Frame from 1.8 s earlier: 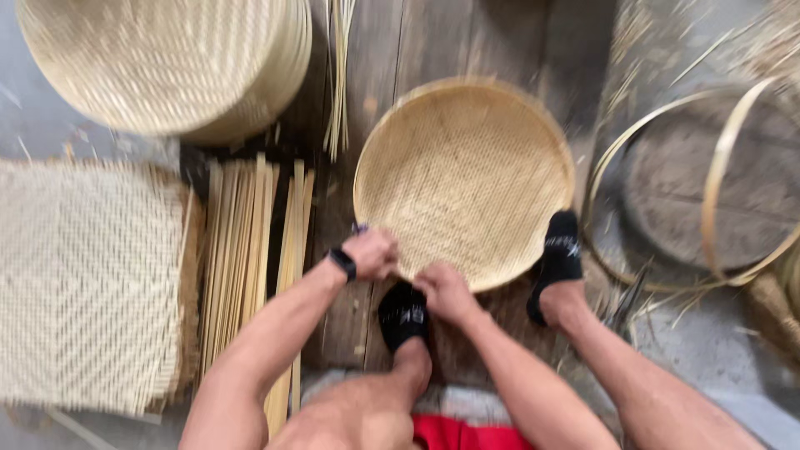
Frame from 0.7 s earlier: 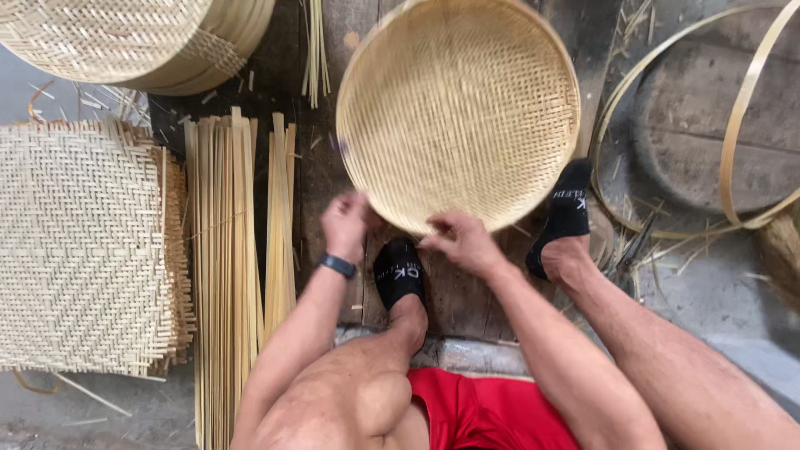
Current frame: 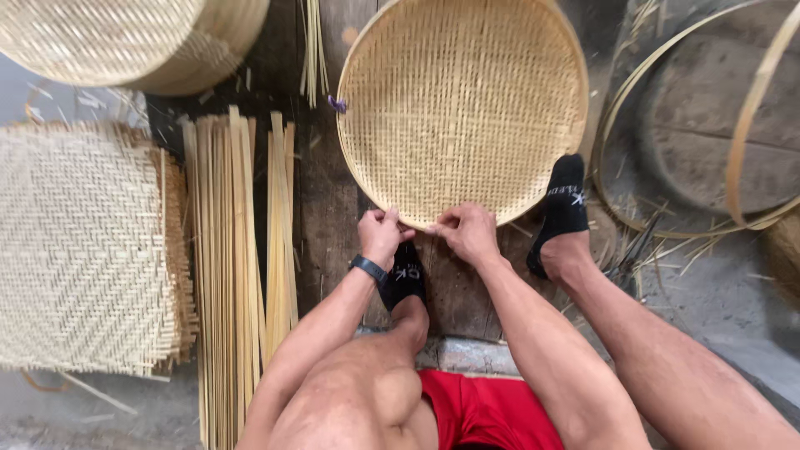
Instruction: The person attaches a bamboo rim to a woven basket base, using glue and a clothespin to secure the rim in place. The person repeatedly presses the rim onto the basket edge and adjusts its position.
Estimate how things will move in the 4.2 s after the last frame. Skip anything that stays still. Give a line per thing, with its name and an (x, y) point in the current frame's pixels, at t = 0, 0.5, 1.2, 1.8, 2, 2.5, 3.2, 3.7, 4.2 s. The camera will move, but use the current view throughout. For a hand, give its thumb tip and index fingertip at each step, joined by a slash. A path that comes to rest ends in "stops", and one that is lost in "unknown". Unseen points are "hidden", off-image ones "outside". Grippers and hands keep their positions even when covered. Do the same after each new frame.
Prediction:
round woven bamboo basket with rim: (461, 108) (451, 108) (442, 102) (438, 95) (432, 99) (434, 99) (436, 108) (476, 152) (518, 165)
purple clothespin: (336, 104) (332, 63) (330, 45) (344, 2) outside outside (380, 25) (395, 80) (407, 133)
left hand: (394, 204)/(393, 210) (395, 210)/(393, 215) (406, 207)/(403, 207) (373, 192)/(360, 191) (391, 207)/(382, 204) (408, 214)/(398, 212) (343, 199)/(349, 197) (406, 205)/(397, 174) (489, 226)/(498, 197)
right hand: (430, 231)/(444, 224) (429, 229)/(448, 225) (464, 217)/(469, 219) (464, 219)/(467, 217) (492, 202)/(491, 198) (482, 200)/(485, 205) (443, 241)/(448, 220) (578, 207)/(566, 184) (617, 180)/(626, 159)

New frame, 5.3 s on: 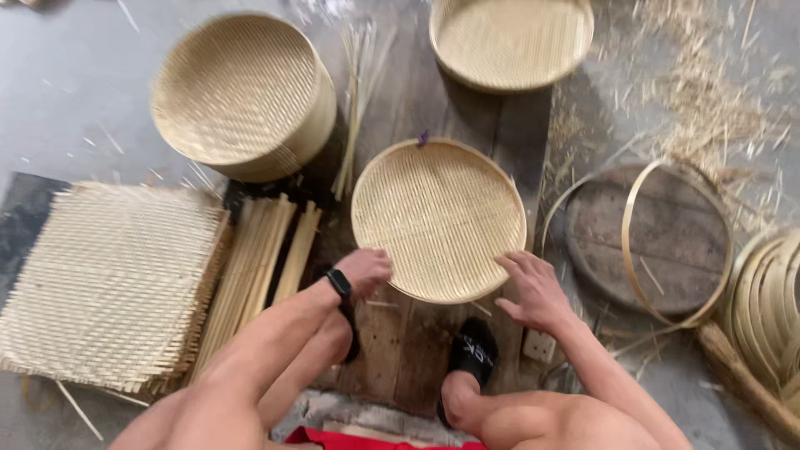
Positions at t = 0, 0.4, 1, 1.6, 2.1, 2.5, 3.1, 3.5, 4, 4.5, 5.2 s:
round woven bamboo basket with rim: (439, 221) (426, 218) (429, 226) (428, 226) (422, 233) (425, 236) (435, 239) (433, 239) (441, 231) (439, 234) (433, 241)
purple clothespin: (422, 139) (436, 147) (453, 157) (480, 167) (474, 169) (475, 167) (502, 183) (504, 189) (526, 222) (526, 229) (487, 179)
left hand: (382, 281)/(381, 279) (423, 321)/(413, 315) (405, 316)/(395, 315) (438, 325)/(428, 321) (456, 319)/(460, 308) (451, 317)/(460, 306) (446, 316)/(456, 296) (470, 317)/(470, 297) (433, 319)/(441, 313) (448, 321)/(440, 324) (358, 246)/(346, 265)
right hand: (500, 303)/(499, 256) (469, 305)/(471, 299) (472, 314)/(470, 299) (478, 313)/(482, 297) (514, 268)/(521, 282) (502, 268)/(507, 276) (497, 279)/(510, 277) (492, 280)/(499, 287) (462, 316)/(463, 302) (461, 320)/(468, 316) (517, 251)/(524, 253)

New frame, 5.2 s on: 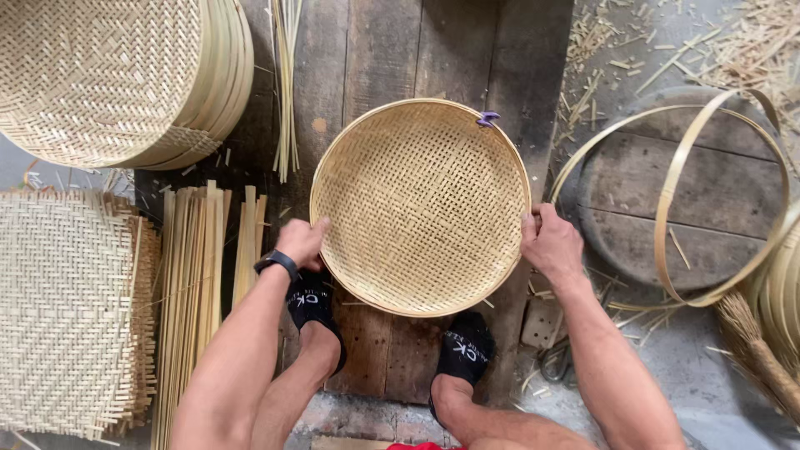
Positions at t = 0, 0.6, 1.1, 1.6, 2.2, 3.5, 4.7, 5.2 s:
round woven bamboo basket with rim: (420, 207) (424, 207) (428, 208) (468, 158) (459, 287) (428, 302) (389, 136) (409, 155)
purple clothespin: (486, 119) (485, 115) (465, 104) (591, 112) (558, 302) (507, 262) stops
left hand: (329, 219)/(319, 240) (335, 227)/(320, 233) (326, 222)/(322, 205) (315, 197)/(303, 172) (454, 318)/(456, 258) (460, 328)/(471, 276) (295, 213)/(304, 196) (304, 205)/(309, 199)
right hand: (524, 216)/(533, 215) (514, 219)/(526, 219) (526, 225)/(526, 220) (548, 216)/(693, 145) (538, 355)/(576, 290) (478, 334)/(487, 281) (427, 313)/(419, 289) (513, 212)/(521, 205)

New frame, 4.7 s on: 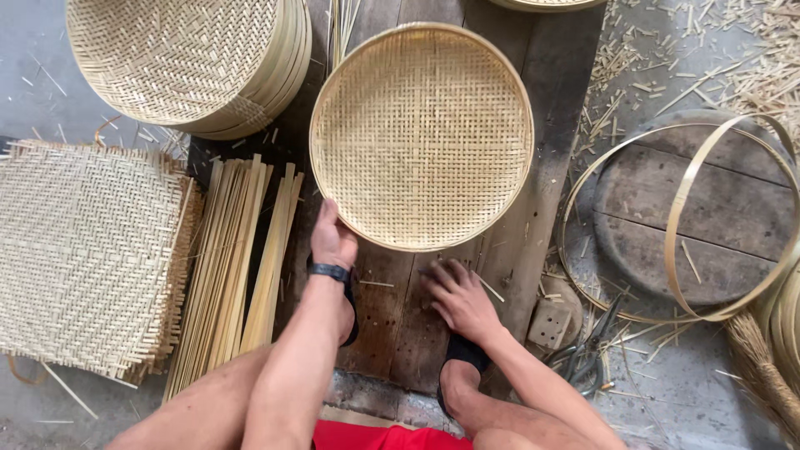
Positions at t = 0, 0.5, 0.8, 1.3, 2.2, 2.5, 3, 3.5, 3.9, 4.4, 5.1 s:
round woven bamboo basket with rim: (421, 138) (438, 159) (437, 161) (444, 171) (450, 170) (452, 171) (448, 165) (445, 163) (443, 165) (448, 172) (446, 179)
left hand: (328, 199)/(337, 185) (336, 194)/(340, 190) (341, 197)/(347, 194) (343, 186)/(351, 187) (354, 212)/(363, 211) (369, 228)/(372, 227) (415, 269)/(415, 259) (422, 268)/(410, 267) (360, 208)/(346, 194) (349, 178)/(349, 172) (352, 187)/(348, 187)
right hand: (439, 307)/(434, 283) (531, 218)/(540, 213) (525, 201)/(535, 213) (530, 217)/(535, 228) (526, 231)/(548, 205) (536, 222)/(562, 195) (437, 280)/(441, 269) (439, 271)/(443, 267) (502, 245)/(526, 225) (525, 230)/(532, 215) (525, 232)/(530, 220)

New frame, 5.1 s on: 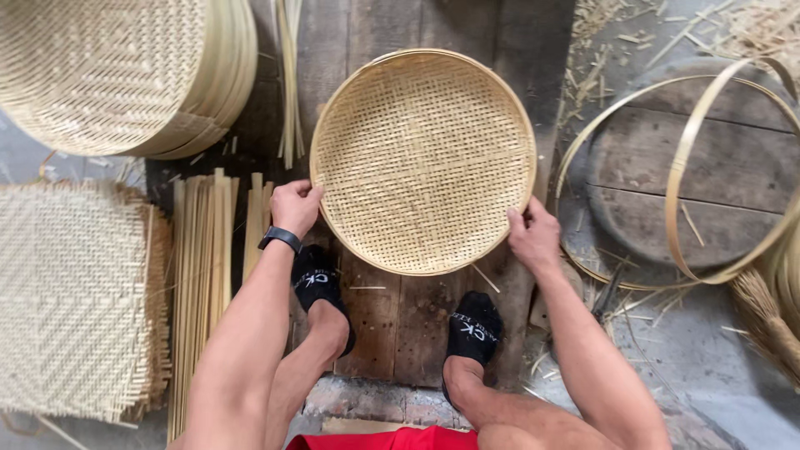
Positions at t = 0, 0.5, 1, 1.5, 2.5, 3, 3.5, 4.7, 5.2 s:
round woven bamboo basket with rim: (422, 162) (436, 156) (438, 144) (437, 152) (401, 181) (377, 177) (442, 218) (528, 113) (545, 127)
small white glue bottle with red cap: hidden hidden hidden hidden outside outside outside (474, 192) (552, 199)
left hand: (324, 184)/(321, 183) (355, 218)/(334, 204) (404, 258)/(405, 248) (416, 258)/(415, 252) (360, 228)/(348, 220) (294, 206)/(281, 189) (340, 179)/(300, 115) (490, 175)/(445, 107) (482, 181)/(441, 110)
right hand: (512, 209)/(517, 195) (482, 220)/(507, 190) (425, 274)/(428, 257) (436, 260)/(440, 253) outside outside (799, 401)/outside (465, 195)/(471, 175) (544, 203)/(560, 185)

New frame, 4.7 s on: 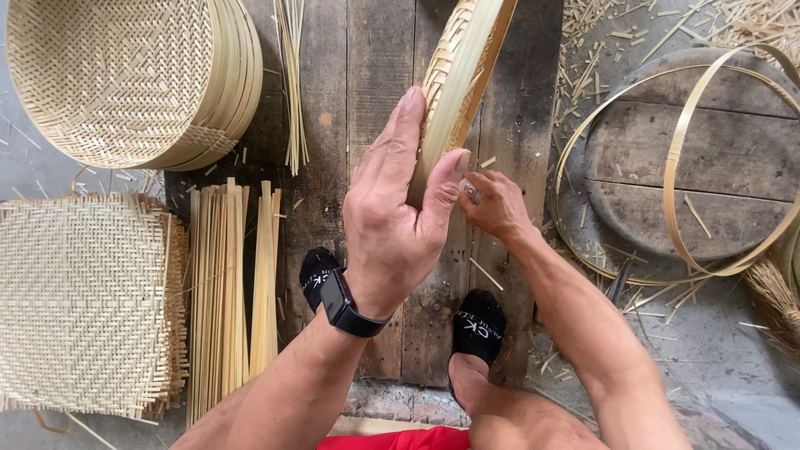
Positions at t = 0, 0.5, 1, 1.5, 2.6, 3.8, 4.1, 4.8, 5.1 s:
round woven bamboo basket with rim: (456, 87) (472, 99) (372, 70) outside outside stops
small white glue bottle with red cap: (470, 191) (545, 193) (734, 202) stops
round woven bamboo basket base: (110, 65) (110, 65) (110, 65) (110, 65) (98, 35) (433, 207) (429, 208) (437, 211) (437, 211)
bamboo rim hoop: (738, 160) (738, 160) (738, 160) (738, 160) (753, 153) outside outside outside outside
left hand: (458, 162)/(411, 98) (452, 169)/(406, 101) (217, 118)/(226, 98) (412, 21)/(411, 18) (167, 132)/(159, 120) (359, 289)/(384, 279) (369, 296)/(387, 282) (411, 302)/(413, 292) (473, 258)/(469, 225)
right hand: (462, 195)/(467, 175) (539, 198)/(554, 180) (711, 197)/(753, 192) (714, 302)/(735, 300) (696, 247)/(701, 244) outside outside outside outside

